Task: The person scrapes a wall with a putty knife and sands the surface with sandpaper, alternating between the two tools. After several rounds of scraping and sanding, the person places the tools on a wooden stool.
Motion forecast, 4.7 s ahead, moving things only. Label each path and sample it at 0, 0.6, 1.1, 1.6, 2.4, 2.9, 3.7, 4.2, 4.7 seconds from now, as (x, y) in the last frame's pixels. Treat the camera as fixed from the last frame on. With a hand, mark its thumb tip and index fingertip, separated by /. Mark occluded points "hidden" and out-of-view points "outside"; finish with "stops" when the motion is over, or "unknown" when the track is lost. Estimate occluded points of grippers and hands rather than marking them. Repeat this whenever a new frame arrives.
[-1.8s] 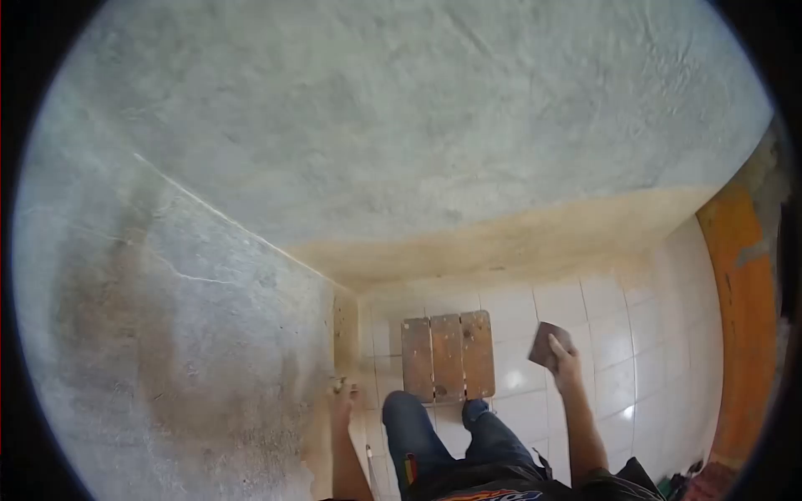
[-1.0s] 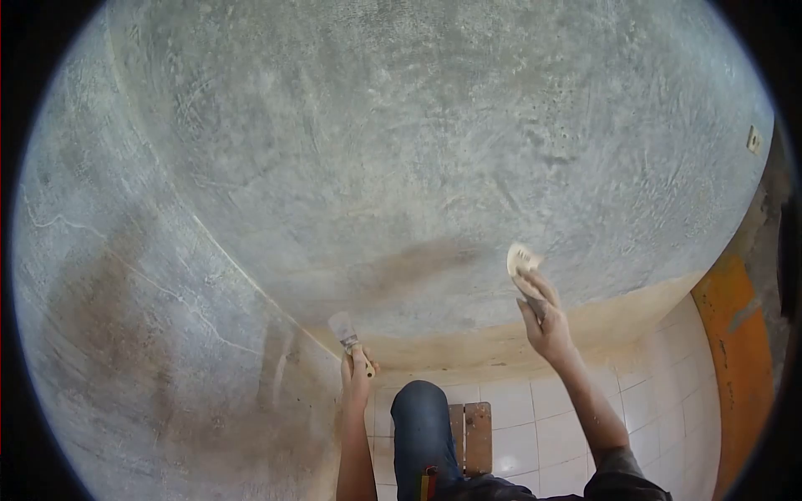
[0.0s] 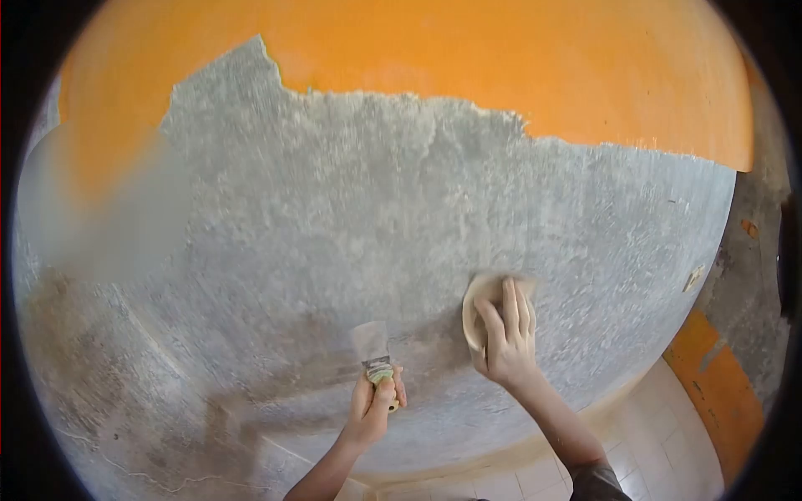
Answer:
putty knife with yellow handle: (377, 366) (367, 341) (316, 363) (317, 369) (315, 377) (315, 376) (319, 308) (333, 303) (338, 304)
folded sheet of sandpaper: (496, 307) (486, 195) (443, 178) (350, 220) (324, 209) (346, 234) (415, 344) (426, 350) (422, 311)
left hand: (389, 377)/(400, 376) (372, 354)/(385, 350) (316, 375)/(335, 385) (314, 378)/(335, 393) (311, 383)/(331, 396) (308, 385)/(331, 399) (302, 320)/(346, 315) (322, 323)/(348, 313) (333, 322)/(357, 319)
right hand: (478, 327)/(480, 294) (449, 240)/(468, 182) (403, 242)/(408, 176) (325, 274)/(328, 214) (300, 273)/(302, 206) (323, 281)/(322, 223) (368, 363)/(401, 333) (393, 366)/(414, 334) (387, 338)/(410, 296)

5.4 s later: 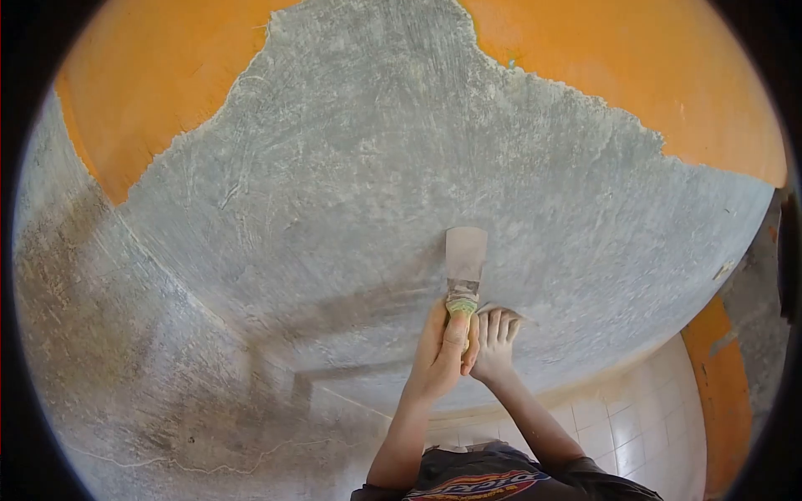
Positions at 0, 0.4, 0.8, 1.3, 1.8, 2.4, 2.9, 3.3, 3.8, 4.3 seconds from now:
putty knife with yellow handle: (462, 292) (449, 293) (448, 292) (440, 294) (437, 293) (432, 292) (432, 291) (435, 293) (434, 292) (424, 291)
folded sheet of sandpaper: (497, 322) (545, 223) (569, 203) (514, 285) (492, 308) (524, 248) (526, 267) (498, 305) (500, 294) (498, 294)
left hand: (460, 315)/(474, 311) (445, 314)/(459, 307) (447, 317)/(459, 301) (440, 316)/(454, 301) (433, 313)/(445, 316) (425, 314)/(443, 299) (434, 314)/(442, 305) (438, 318)/(445, 303) (439, 321)/(444, 309) (433, 312)/(442, 300)
right hand: (462, 338)/(484, 306) (483, 252)/(529, 209) (497, 241)/(550, 196) (469, 300)/(498, 266) (454, 328)/(476, 295) (478, 272)/(506, 232) (479, 286)/(511, 248) (457, 315)/(487, 285) (460, 305)/(487, 273) (461, 308)/(488, 274)

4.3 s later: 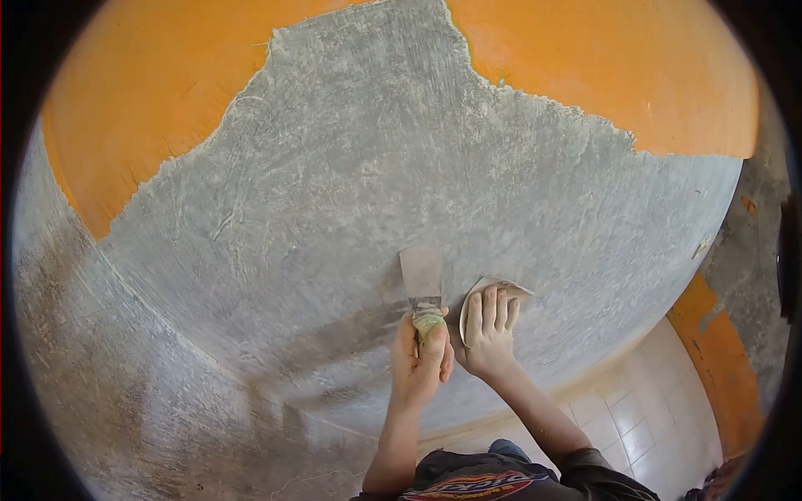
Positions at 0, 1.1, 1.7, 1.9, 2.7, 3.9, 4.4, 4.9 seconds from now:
putty knife with yellow handle: (426, 308) (433, 317) (438, 306) (436, 305) (434, 300) (472, 308) (471, 296) (426, 302)
folded sheet of sandpaper: (493, 303) (506, 311) (546, 223) (535, 246) (520, 255) (583, 211) (577, 214) (566, 215)
left hand: (439, 327)/(444, 315) (444, 338)/(456, 341) (458, 333)/(452, 329) (458, 333)/(454, 328) (415, 320)/(454, 334) (501, 327)/(492, 331) (486, 323)/(492, 314) (468, 328)/(459, 305)
right hand: (458, 321)/(481, 285) (476, 324)/(493, 293) (493, 263)/(515, 220) (488, 276)/(516, 237) (478, 289)/(500, 243) (541, 251)/(566, 208) (537, 251)/(560, 210) (520, 255)/(546, 213)

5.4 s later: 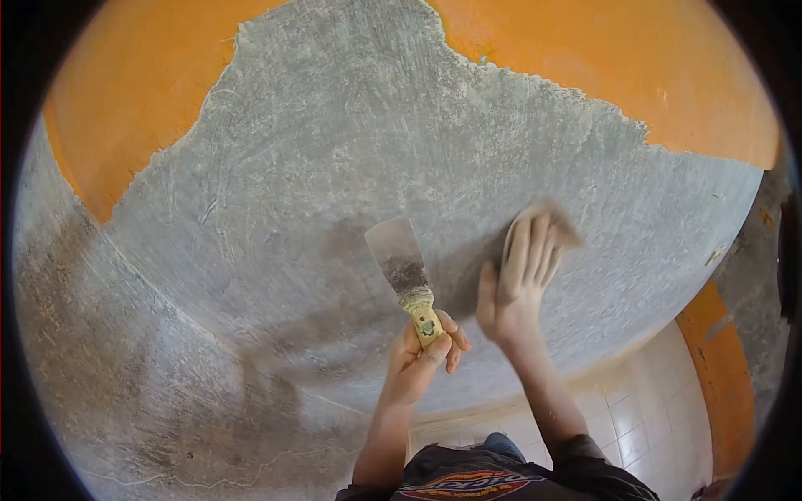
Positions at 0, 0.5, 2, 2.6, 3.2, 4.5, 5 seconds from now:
putty knife with yellow handle: (412, 291) (405, 281) (409, 286) (417, 278) (409, 278) (441, 272) (447, 283)
folded sheet of sandpaper: (540, 232) (532, 264) (497, 298) (506, 302) (489, 307) (519, 291) (525, 295)
left hand: (447, 340)/(451, 327) (431, 317)/(444, 315) (429, 324)/(438, 317) (434, 332)/(421, 290) (424, 341)/(391, 283) (469, 326)/(454, 289) (480, 339)/(460, 298)
right hand: (487, 266)/(520, 222) (482, 286)/(514, 250) (459, 316)/(480, 287) (463, 312)/(488, 284) (457, 325)/(471, 293) (484, 304)/(503, 269) (495, 307)/(509, 273)

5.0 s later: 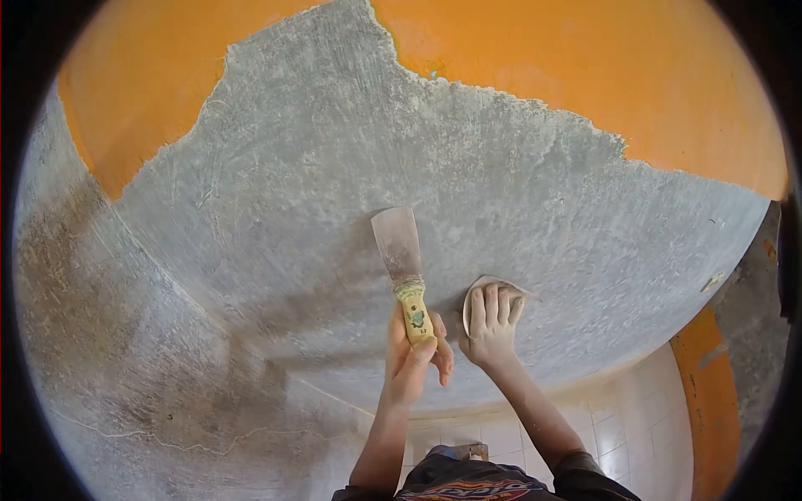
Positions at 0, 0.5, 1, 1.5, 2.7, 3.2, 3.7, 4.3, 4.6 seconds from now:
putty knife with yellow handle: (407, 281) (403, 277) (409, 279) (425, 290) (401, 274) (411, 292) (415, 319) (424, 321) (448, 328)
folded sheet of sandpaper: (494, 301) (473, 299) (482, 297) (485, 289) (527, 209) (546, 211) (568, 211) (567, 226) (586, 275)
left hand: (430, 336)/(421, 296) (407, 334)/(402, 288) (403, 331)/(410, 290) (405, 323)/(426, 304) (396, 320)/(417, 297) (400, 322)/(424, 307) (414, 334)/(431, 330) (411, 331)/(442, 333) (444, 339)/(459, 346)
right hand: (463, 310)/(479, 278) (439, 317)/(451, 286) (443, 313)/(462, 285) (447, 299)/(459, 265) (469, 240)/(496, 199) (483, 238)/(520, 201) (508, 235)/(557, 197) (511, 249)/(552, 214) (542, 281)/(583, 261)

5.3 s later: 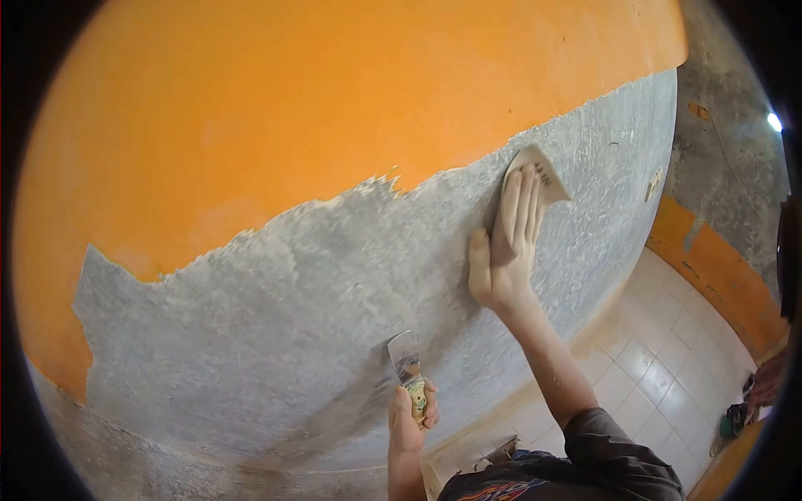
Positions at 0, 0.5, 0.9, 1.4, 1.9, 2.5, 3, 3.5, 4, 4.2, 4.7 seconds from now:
putty knife with yellow handle: (409, 373) (439, 360) (441, 358) (443, 356) (443, 359) (412, 393) (359, 423) (296, 425) (282, 426) stops
folded sheet of sandpaper: (531, 188) (553, 195) (551, 204) (549, 213) (549, 200) (440, 345) (420, 339) (331, 370) (323, 363) (346, 390) (335, 348)
left hand: (391, 389)/(431, 392) (420, 371)/(455, 380) (423, 367)/(456, 374) (426, 365)/(457, 371) (431, 369)/(455, 370) (410, 408)/(426, 397) (351, 436)/(381, 432) (287, 441)/(314, 429) (279, 441)/(275, 409) (280, 444)/(270, 413) (285, 440)/(290, 410)
right hand: (478, 231)/(516, 178) (516, 240)/(539, 192) (517, 247)/(542, 200) (523, 251)/(540, 205) (513, 246)/(537, 193) (426, 380)/(415, 343) (391, 372)/(401, 329) (314, 396)/(310, 363) (309, 390)/(305, 356) (330, 407)/(327, 377) (322, 379)/(314, 345)

